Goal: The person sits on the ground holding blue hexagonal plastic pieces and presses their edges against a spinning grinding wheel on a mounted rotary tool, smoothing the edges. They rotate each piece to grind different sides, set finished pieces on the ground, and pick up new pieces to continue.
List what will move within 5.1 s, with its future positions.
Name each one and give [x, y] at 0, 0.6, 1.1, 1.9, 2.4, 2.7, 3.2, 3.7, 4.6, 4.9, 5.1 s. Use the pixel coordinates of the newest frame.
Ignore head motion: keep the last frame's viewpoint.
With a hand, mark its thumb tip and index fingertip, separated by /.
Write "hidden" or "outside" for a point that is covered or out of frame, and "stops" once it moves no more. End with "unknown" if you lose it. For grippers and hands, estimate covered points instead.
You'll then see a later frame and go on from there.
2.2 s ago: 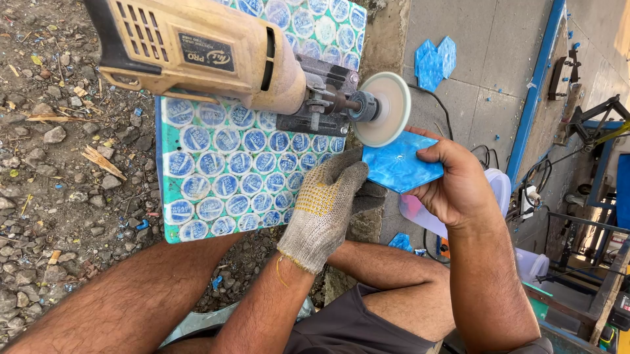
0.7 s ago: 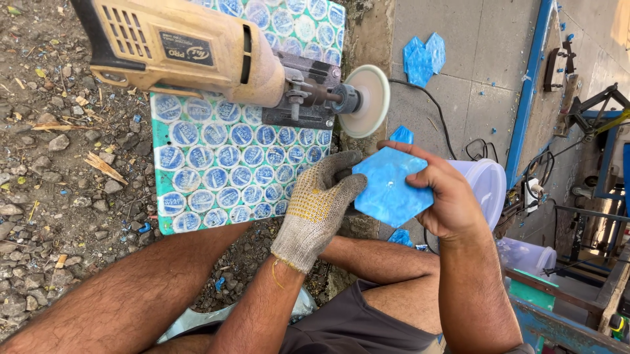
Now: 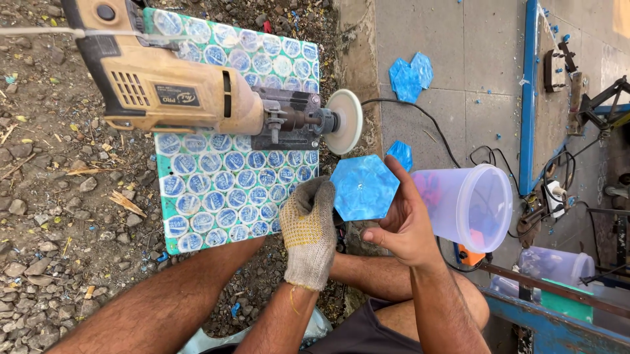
blue hexagonal plastic piece: [363, 188] [355, 155] [351, 152] [353, 154] [356, 155] [356, 153] [358, 153] stops
left hand: [328, 185]/[328, 182] [329, 174]/[327, 166] [330, 174]/[327, 166] [333, 176]/[329, 167] [335, 177]/[332, 168] [337, 176]/[339, 169] [339, 176]/[335, 168] [341, 178]/[338, 168] [340, 182]/[333, 167] stops
right hand: [365, 235]/[389, 158] [359, 176]/[366, 125] [354, 170]/[362, 123] [348, 173]/[366, 120] [352, 174]/[371, 121] [354, 169]/[369, 119] [364, 164]/[365, 126] [372, 159]/[366, 131] [379, 154]/[367, 133] stops

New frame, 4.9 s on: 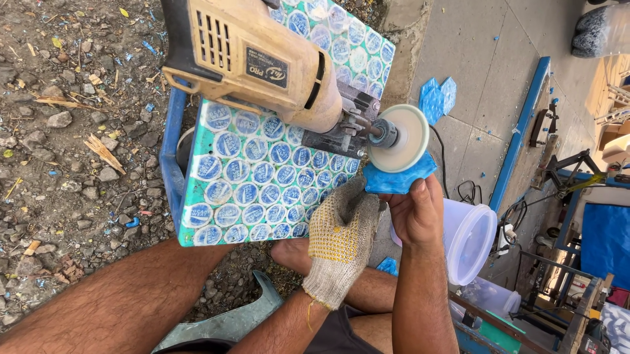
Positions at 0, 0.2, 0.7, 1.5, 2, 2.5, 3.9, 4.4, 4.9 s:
blue hexagonal plastic piece: [400, 175] [400, 175] [397, 178] [477, 245] [466, 233] [411, 172] [406, 253] [394, 219] [409, 200]
left hand: [374, 204]/[366, 184] [373, 203]/[365, 185] [370, 201]/[362, 188] [445, 278]/[447, 232] [422, 242]/[406, 204] [387, 209]/[381, 186] [420, 245]/[427, 219] [379, 195]/[372, 183] [380, 197]/[384, 183]
right hand: [424, 182]/[404, 155] [424, 182]/[403, 156] [419, 189]/[401, 157] [539, 268]/[460, 192] [523, 259]/[456, 183] [454, 178]/[407, 147] [436, 231]/[387, 221] [404, 244]/[404, 199] [430, 200]/[409, 198]

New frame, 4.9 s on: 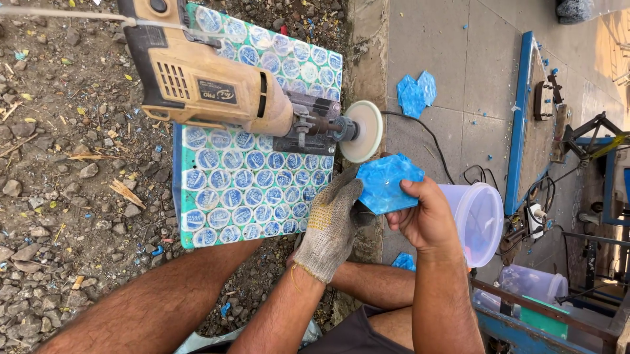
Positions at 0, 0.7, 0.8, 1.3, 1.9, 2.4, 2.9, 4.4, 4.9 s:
blue hexagonal plastic piece: [389, 184] [389, 176] [389, 175] [390, 174] [388, 173] [392, 173] [391, 172] [453, 298] [466, 294]
left hand: [358, 184]/[364, 172] [356, 176]/[368, 169] [354, 176]/[366, 168] [356, 177]/[367, 164] [353, 176]/[367, 165] [356, 175]/[367, 164] [355, 177]/[365, 165] [397, 255]/[399, 247] [425, 296]/[426, 258]
right hand: [409, 181]/[390, 183] [416, 165]/[395, 174] [416, 165]/[395, 175] [419, 164]/[397, 174] [417, 163]/[396, 175] [421, 161]/[400, 174] [421, 161]/[399, 174] [500, 325]/[469, 277] [499, 303]/[465, 263]

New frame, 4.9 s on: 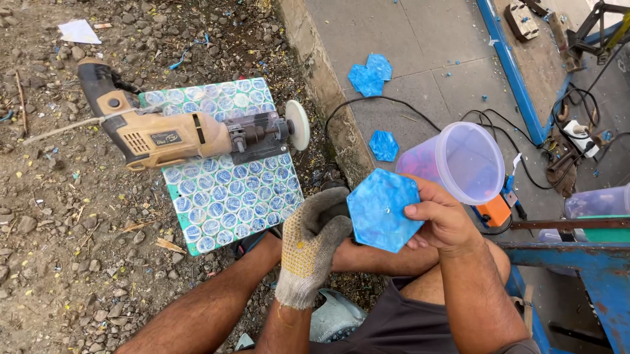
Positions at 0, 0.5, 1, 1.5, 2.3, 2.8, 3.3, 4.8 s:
blue hexagonal plastic piece: [385, 210] [344, 170] [334, 163] [330, 160] [328, 155] [327, 151] [327, 157] [344, 169]
left hand: [347, 222]/[341, 194] [331, 184]/[324, 168] [323, 174]/[316, 162] [321, 169]/[314, 158] [322, 164]/[318, 157] [323, 164]/[322, 160] [324, 170]/[322, 163] [327, 185]/[311, 167]
right hand: [412, 207]/[385, 188] [361, 167]/[355, 179] [348, 161]/[345, 165] [345, 159]/[340, 161] [343, 154]/[339, 162] [341, 152]/[339, 159] [341, 157]/[338, 164] [356, 166]/[350, 161]

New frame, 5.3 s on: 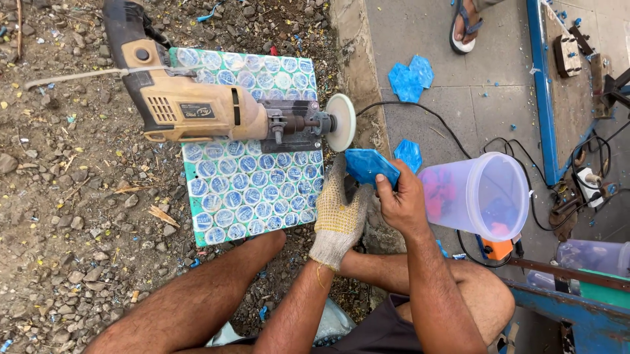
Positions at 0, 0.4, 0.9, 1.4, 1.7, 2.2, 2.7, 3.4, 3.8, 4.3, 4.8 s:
blue hexagonal plastic piece: [372, 168] [367, 169] [361, 167] [356, 169] [360, 168] [382, 170] [395, 185] [396, 213] [385, 204] [388, 196] [386, 186]
left hand: [370, 187]/[342, 155] [367, 183]/[339, 152] [364, 185]/[337, 158] [364, 192]/[336, 167] [360, 189]/[336, 162] [369, 195]/[345, 165] [377, 204]/[356, 168] [378, 198]/[376, 184] [357, 183]/[356, 179] [364, 184]/[359, 171] [360, 180]/[358, 172]
right hand: [380, 176]/[381, 173] [375, 174]/[376, 166] [367, 171]/[368, 163] [363, 174]/[365, 168] [367, 173]/[367, 163] [390, 178]/[389, 172] [404, 194]/[403, 183] [406, 214]/[404, 205] [400, 216]/[400, 195] [401, 211]/[402, 191] [391, 193]/[395, 175]

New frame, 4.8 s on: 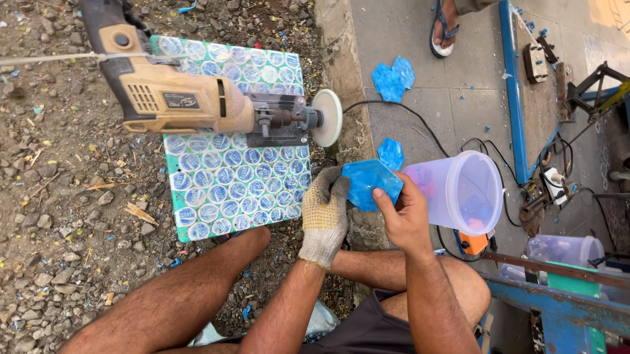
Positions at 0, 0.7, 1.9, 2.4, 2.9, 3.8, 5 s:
blue hexagonal plastic piece: [371, 185] [359, 158] [346, 165] [360, 154] [399, 181] [341, 168] [342, 162]
left hand: [346, 179]/[343, 171] [346, 179]/[330, 155] [344, 186]/[324, 166] [353, 183]/[328, 155] [373, 195]/[367, 167] [321, 187]/[323, 177] [325, 182]/[327, 173]
right hand: [376, 192]/[380, 174] [365, 159]/[371, 146] [349, 164]/[354, 150] [366, 154]/[372, 142] [414, 178]/[406, 159] [338, 193]/[350, 140] [344, 179]/[350, 137]

